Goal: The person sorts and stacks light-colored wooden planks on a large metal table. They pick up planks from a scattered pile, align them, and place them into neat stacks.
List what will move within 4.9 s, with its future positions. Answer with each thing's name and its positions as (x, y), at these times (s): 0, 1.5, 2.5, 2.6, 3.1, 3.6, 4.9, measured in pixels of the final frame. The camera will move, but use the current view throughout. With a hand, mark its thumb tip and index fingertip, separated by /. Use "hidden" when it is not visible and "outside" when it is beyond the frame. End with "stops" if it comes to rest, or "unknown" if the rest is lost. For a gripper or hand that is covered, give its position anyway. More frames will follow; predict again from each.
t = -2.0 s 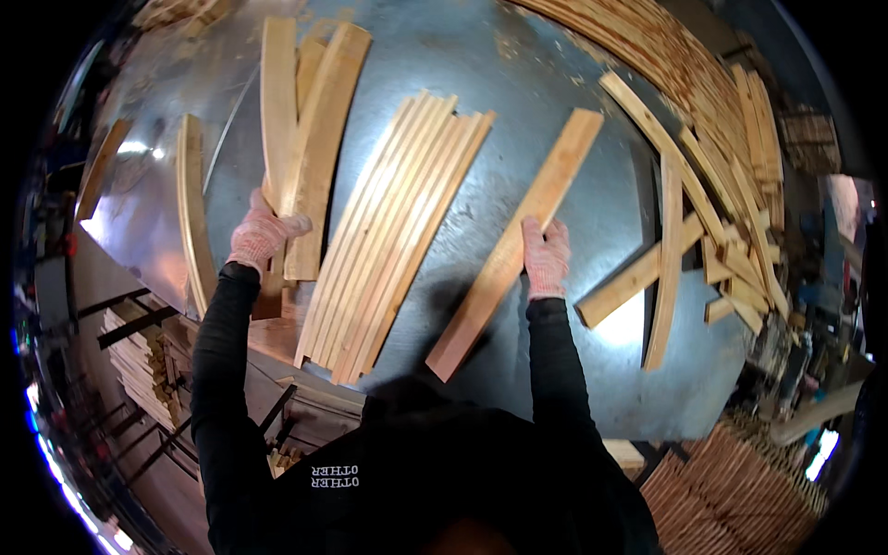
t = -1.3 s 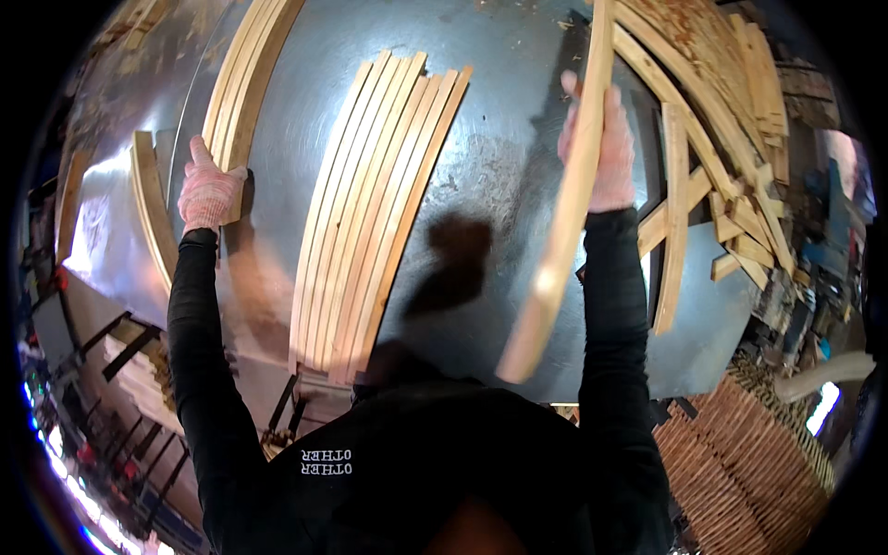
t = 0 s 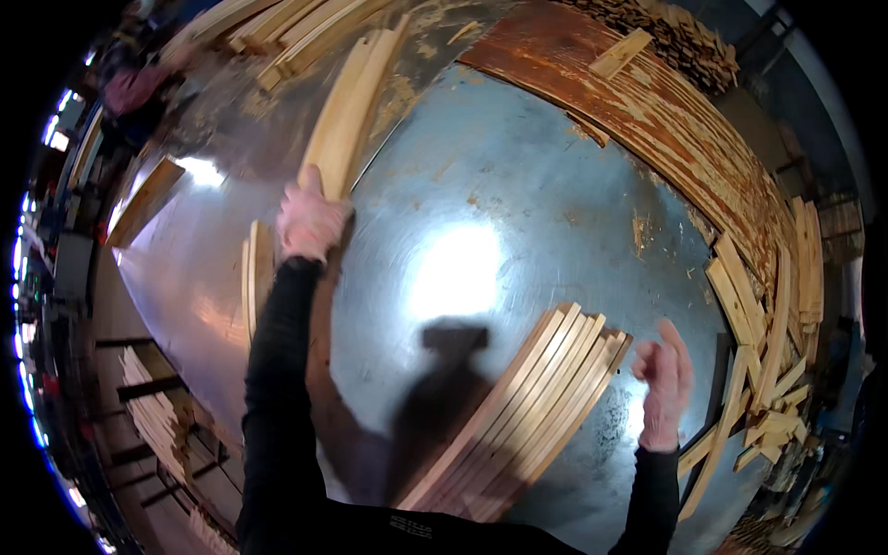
small bundle of wooden planks: (340, 125) (340, 82) stops
large stack of aligned planks: (524, 413) (524, 413) (524, 413) (524, 413) (524, 413) (464, 420) (492, 482)
wooden plank with dark knot: hidden (633, 467) (597, 447) (590, 448) (600, 457) (513, 433) hidden
light wooden plank: (720, 433) (719, 397) hidden hidden hidden hidden hidden
light wooden plank: (705, 441) (705, 441) (649, 489) (652, 491) (630, 472) (543, 448) hidden
tan wooden plank: hidden (527, 441) (527, 441) (527, 441) (537, 418) hidden hidden
left hand: (341, 202)/(313, 175) (629, 486)/(623, 484) (576, 482)/(569, 461) (565, 485)/(562, 462) (511, 473)/(485, 457) (367, 457)/(324, 437) (509, 540)/(495, 516)
right hand: (667, 347)/(662, 323) (687, 450)/(711, 440) (650, 470)/(624, 460) (652, 470)/(629, 465) (594, 483)/(600, 456) (510, 456)/(523, 425) (584, 497)/(564, 463)

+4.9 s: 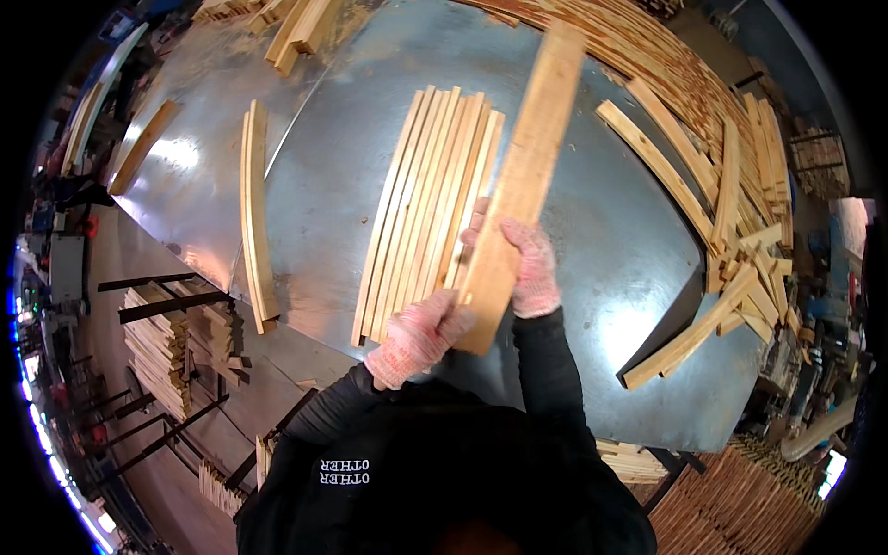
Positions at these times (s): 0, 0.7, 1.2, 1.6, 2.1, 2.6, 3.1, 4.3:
large stack of aligned planks: (423, 215) (434, 213) outside (423, 225) (410, 232) (278, 217) (180, 191) (153, 170)
pair of wooden planks: (255, 215) (255, 215) (255, 215) (255, 215) (253, 210) (235, 214) (158, 189) hidden
wide wooden plank: (524, 187) (473, 228) (469, 229) (466, 229) hidden hidden hidden hidden
left hand: (459, 309)/(444, 292) (418, 176)/(401, 150) outside (398, 232)/(373, 203) (271, 262)/(258, 263) (227, 255)/(236, 244) (153, 219)/(158, 210) (143, 355)/(147, 358)
right hand: (513, 222)/(491, 205) (479, 180)/(506, 164) (559, 12)/outside (448, 247)/(472, 225) (434, 263)/(472, 233) (301, 230)/(335, 199) (189, 193)/(204, 176) (175, 195)/(182, 188)

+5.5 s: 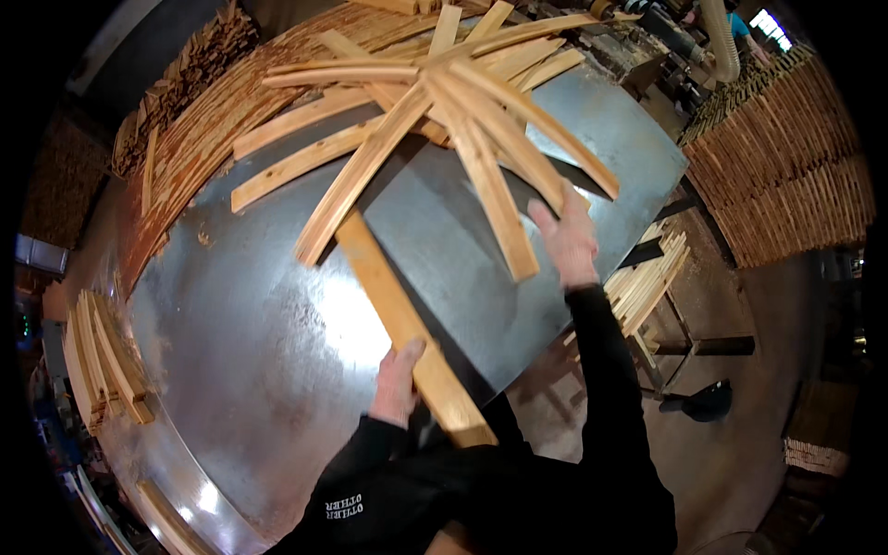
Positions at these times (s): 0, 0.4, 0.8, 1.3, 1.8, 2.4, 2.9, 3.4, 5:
golden wooden plank: (409, 330) (339, 369) (321, 375) (282, 415) (285, 389) (253, 456) (247, 478) outside hidden
couple of wooden planks: (506, 136) (493, 182) (333, 378) (300, 388) (287, 353) (285, 341) (253, 345) (254, 368) hidden
grained wooden plank: (358, 173) (358, 173) (358, 173) (358, 173) (282, 336) hidden hidden hidden hidden
long grained wooden plank: (354, 72) (354, 72) (354, 72) (273, 175) (291, 301) stops
left hand: (417, 343)/(421, 338) (345, 364)/(342, 364) (337, 385)/(343, 367) (276, 408)/(278, 405) (273, 383)/(266, 379) (255, 460)/(255, 459) (237, 489)/(246, 467) outside outside
right hand: (533, 215)/(564, 189) (519, 178)/(529, 157) (366, 381)/(350, 348) (352, 143)/(332, 111) (398, 313)/(372, 268) (348, 365)/(352, 323) (353, 377)/(319, 339) (342, 356)/(304, 332) outside/(359, 553)

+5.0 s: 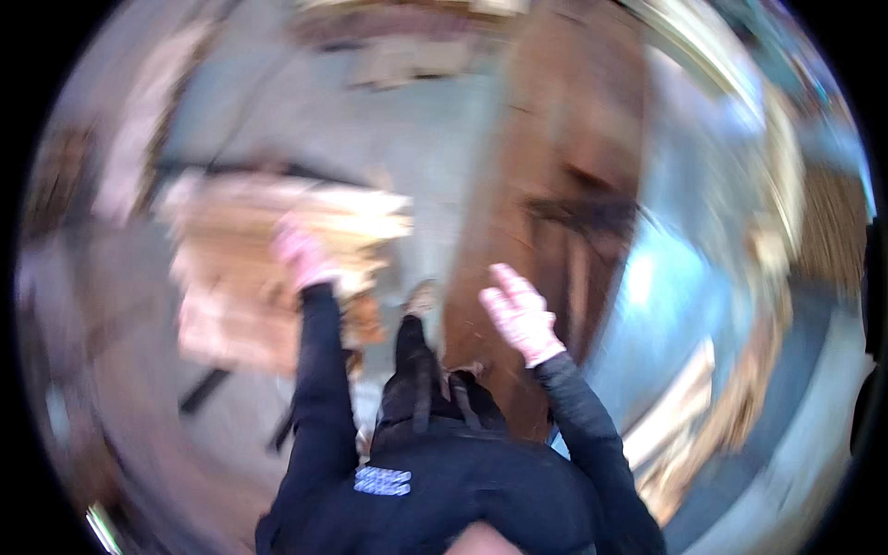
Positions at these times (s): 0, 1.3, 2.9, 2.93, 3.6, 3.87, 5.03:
smooth wooden plank: hidden (652, 365) (660, 381) (660, 381) (666, 394) (673, 383) hidden
light wooden plank: hidden (669, 382) (646, 397) (645, 398) (678, 378) (693, 367) hidden
pale knotty wooden plank: hidden (668, 399) (643, 409) (643, 410) (621, 438) (639, 418) hidden
reddish knotty wooden plank: hidden hidden hidden hidden (614, 417) (614, 417) (650, 419)
left hand: (276, 234)/(275, 230) (630, 379)/(618, 397) (622, 423)/(626, 383) (618, 425)/(628, 384) (652, 413)/(633, 413) (656, 413)/(639, 402) (650, 399)/(642, 400)
right hand: (486, 295)/(499, 269) (621, 428)/(636, 418) (584, 442)/(603, 448) (585, 439)/(605, 446) (539, 467)/(571, 474) (570, 439)/(593, 452) (613, 452)/(597, 440)

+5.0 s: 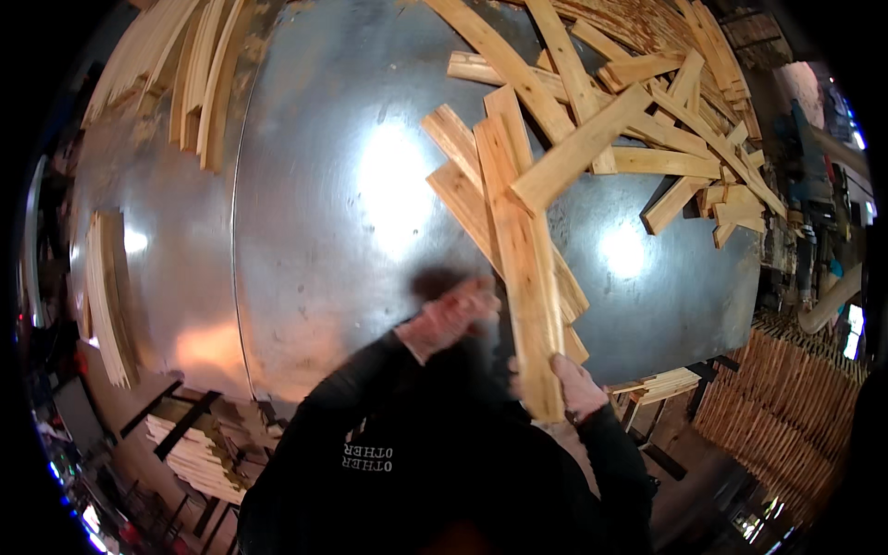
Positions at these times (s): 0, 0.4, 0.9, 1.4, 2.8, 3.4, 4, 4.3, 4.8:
reddish knotty wooden plank: (524, 264) (467, 250) (421, 263) (388, 255) (315, 290) stops
pair of grained wooden planks: (479, 194) (479, 194) (512, 257) (450, 210) (338, 276) stops
two knotty wooden planks: hidden hidden hidden hidden (446, 86) (422, 119) (402, 183) (403, 191) (419, 217)
pale wooden plank: hidden hidden hidden hidden (523, 40) (557, 109) outside outside hidden
pair of long wooden planks: hidden hidden hidden hidden (528, 97) (528, 97) (528, 97) (493, 65) (494, 96)
left hand: (472, 299)/(486, 282) (476, 294)/(472, 288) (438, 323)/(431, 310) (429, 315)/(400, 306) (506, 100)/(438, 93) (477, 153)/(418, 119) (458, 240)/(406, 203) (467, 269)/(407, 242) (456, 312)/(413, 277)
right hand: (542, 366)/(534, 351) (522, 361)/(541, 330) (543, 358)/(572, 320) (466, 329)/(489, 283) (543, 104)/(561, 70) (565, 220)/(585, 198) (548, 28)/(550, 28) (514, 73)/(531, 40) (555, 166)/(569, 115)

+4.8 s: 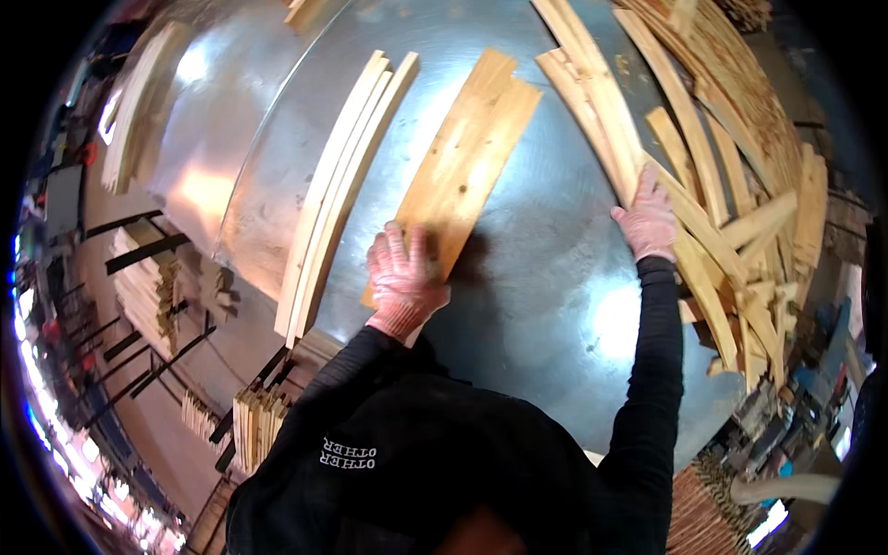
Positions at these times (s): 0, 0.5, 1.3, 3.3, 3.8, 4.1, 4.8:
two knotty wooden planks: (458, 173) (476, 217) (467, 208) (348, 178) (348, 178) (348, 178) hidden
pair of long wooden planks: (597, 104) (574, 245) (230, 170) (230, 170) (230, 170) (230, 170) hidden
knotty wooden plank: hidden hidden (523, 245) (291, 205) (212, 154) (313, 120) (575, 489)
left hand: (439, 281)/(418, 225) (456, 285)/(453, 257) (444, 277)/(433, 248) (285, 209)/(299, 205) (211, 172)/(229, 155) (284, 178)/(272, 150) (392, 264)/(374, 230)
right hand: (612, 205)/(654, 168) (548, 264)/(546, 250) (508, 320)/(493, 297) (416, 95)/(428, 60) (252, 282)/(257, 259) (355, 287)/(369, 255) (541, 475)/(539, 478)

